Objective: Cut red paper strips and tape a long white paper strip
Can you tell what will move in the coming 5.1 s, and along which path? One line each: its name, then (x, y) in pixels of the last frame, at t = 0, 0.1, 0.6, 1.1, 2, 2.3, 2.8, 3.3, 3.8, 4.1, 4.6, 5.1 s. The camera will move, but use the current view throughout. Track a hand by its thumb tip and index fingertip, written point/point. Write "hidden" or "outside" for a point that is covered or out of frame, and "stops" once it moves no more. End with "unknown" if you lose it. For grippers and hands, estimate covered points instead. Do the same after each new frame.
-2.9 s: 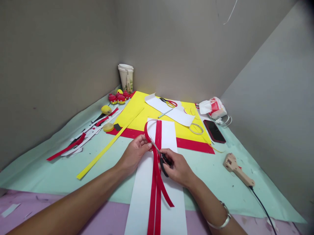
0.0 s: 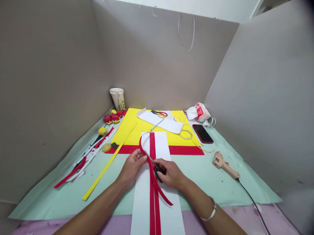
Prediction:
black-handled scissors: (156, 166) (155, 167) (158, 162) (159, 162) (161, 157) (161, 154) (162, 152) (164, 153) (164, 154) (162, 154) (157, 164) (158, 175)
left hand: (150, 156)/(148, 152) (150, 156)/(148, 153) (147, 154)/(146, 155) (148, 155)/(145, 158) (148, 155)/(146, 157) (148, 154)/(145, 157) (149, 155)/(146, 157) (150, 155)/(146, 157) (149, 156)/(146, 158) (149, 156)/(147, 158) (149, 158)/(148, 161) (150, 163)/(150, 169)
right hand: (159, 174)/(152, 165) (158, 173)/(152, 164) (156, 168)/(154, 162) (155, 170)/(155, 157) (158, 159)/(157, 155) (159, 161)/(160, 149) (158, 164)/(162, 146) (157, 166)/(162, 146) (159, 161)/(160, 149) (157, 164)/(158, 149) (153, 172)/(154, 157) (153, 184)/(156, 168)

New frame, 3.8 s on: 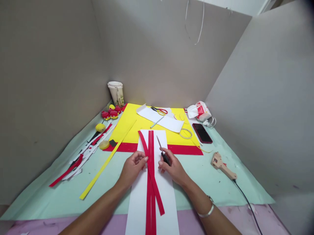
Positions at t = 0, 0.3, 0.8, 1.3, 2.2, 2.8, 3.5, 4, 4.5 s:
black-handled scissors: (163, 154) (162, 155) (156, 165) (157, 176) (163, 173) (155, 178) (152, 192) stops
left hand: (149, 157)/(145, 158) (149, 157)/(146, 158) (149, 159)/(147, 161) (150, 164)/(149, 169) (154, 168)/(155, 173) (145, 164)/(145, 168) (144, 163)/(144, 170) (148, 166)/(147, 172) (148, 166)/(148, 170)
right hand: (159, 162)/(159, 149) (157, 165)/(158, 149) (152, 173)/(153, 157) (153, 185)/(155, 168) (157, 184)/(161, 167) (160, 180)/(154, 171) (150, 198)/(151, 184) (150, 201)/(149, 186) (150, 201)/(150, 185)

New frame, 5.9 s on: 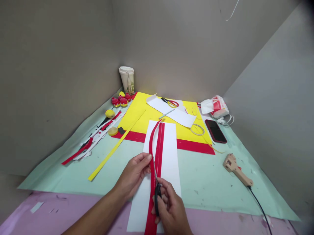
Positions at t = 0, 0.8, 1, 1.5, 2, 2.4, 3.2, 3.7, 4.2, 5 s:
black-handled scissors: (157, 184) (158, 188) (158, 187) (158, 186) (162, 185) (160, 185) (160, 184) (158, 186) (172, 174) (177, 170)
red paper strip: (152, 161) (150, 158) (151, 158) (152, 159) (149, 158) (151, 158) (152, 159) (151, 158) (151, 152) (166, 160)
left hand: (152, 156)/(152, 160) (152, 155)/(149, 151) (153, 155)/(150, 152) (155, 157)/(151, 155) (152, 155)/(150, 156) (154, 155)/(151, 154) (153, 156)/(151, 154) (150, 154)/(150, 152) (152, 154)/(153, 155) (167, 181)/(155, 191)
right hand: (153, 196)/(155, 179) (155, 201)/(155, 182) (156, 199)/(155, 181) (156, 197)/(155, 181) (159, 192)/(159, 178) (158, 195)/(157, 180) (158, 194)/(157, 180) (157, 198)/(156, 180) (173, 181)/(174, 169) (173, 181)/(179, 165)

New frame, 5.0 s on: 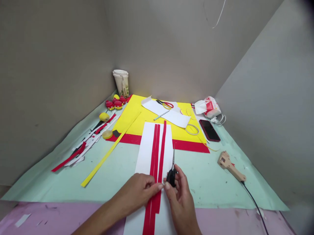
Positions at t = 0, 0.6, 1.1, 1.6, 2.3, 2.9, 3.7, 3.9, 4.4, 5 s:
left hand: (163, 182)/(151, 193) (164, 193)/(169, 171) (162, 190)/(170, 176) (165, 197)/(167, 171) (165, 193)/(166, 168) (165, 193)/(166, 169) (167, 194)/(165, 168) (167, 194)/(165, 168) (166, 194)/(165, 168) (164, 195)/(166, 169)

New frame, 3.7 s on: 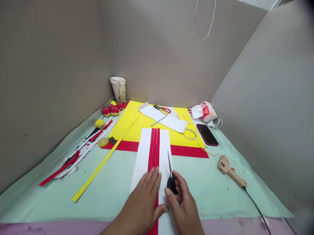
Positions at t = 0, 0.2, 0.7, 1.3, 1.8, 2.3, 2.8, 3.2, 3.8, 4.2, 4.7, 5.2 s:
black-handled scissors: (171, 177) (171, 177) (170, 177) (170, 177) (170, 177) (172, 177) (172, 177) (172, 176) (172, 176) (176, 174) (175, 183) (185, 191)
red paper strip: (157, 165) (157, 165) (157, 165) (157, 165) (157, 165) (158, 173) (158, 175) (159, 175) (159, 174) (158, 174) (157, 172) (157, 171)
red paper strip: (150, 166) (150, 166) (150, 166) (150, 166) (150, 166) (150, 166) (150, 176) (150, 176) (150, 175) (150, 175) (150, 173) (149, 171)
red paper strip: (154, 165) (154, 165) (154, 165) (154, 165) (154, 165) (154, 165) (154, 175) (155, 176) (154, 174) (154, 175) (154, 172) (153, 171)
left hand: (167, 206)/(164, 176) (167, 206)/(164, 177) (166, 206)/(165, 176) (164, 207)/(166, 177) (165, 210)/(166, 178) (154, 182)/(156, 165) (155, 191)/(162, 175) (163, 212)/(163, 178) (164, 209)/(163, 176) (165, 221)/(162, 176) (162, 222)/(163, 176) (157, 226)/(160, 176)
right hand: (170, 188)/(173, 173) (170, 188)/(173, 173) (170, 188)/(172, 173) (169, 188)/(172, 174) (169, 188)/(172, 174) (170, 187)/(173, 173) (170, 187)/(173, 172) (170, 187)/(173, 172) (170, 187)/(173, 173) (173, 187)/(177, 171) (172, 189)/(173, 175) (178, 186)/(177, 192)

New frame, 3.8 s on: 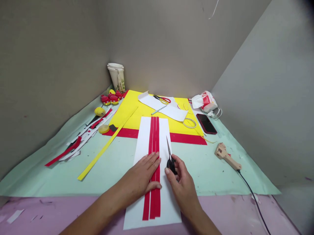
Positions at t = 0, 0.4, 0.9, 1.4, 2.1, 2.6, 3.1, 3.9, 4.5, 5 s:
black-handled scissors: (170, 159) (174, 157) (174, 165) (182, 171) (164, 193) (163, 195) (163, 196) stops
left hand: (162, 187)/(161, 160) (163, 197)/(160, 160) (161, 197)/(161, 160) (156, 201)/(159, 160) unknown
right hand: (168, 169)/(172, 157) (171, 168)/(175, 155) (170, 170)/(171, 159) (176, 167)/(175, 173) (165, 187)/(155, 190) (163, 186)/(153, 188) (162, 186)/(153, 186) (163, 191)/(150, 190) (162, 190)/(150, 187) (163, 190)/(150, 186)

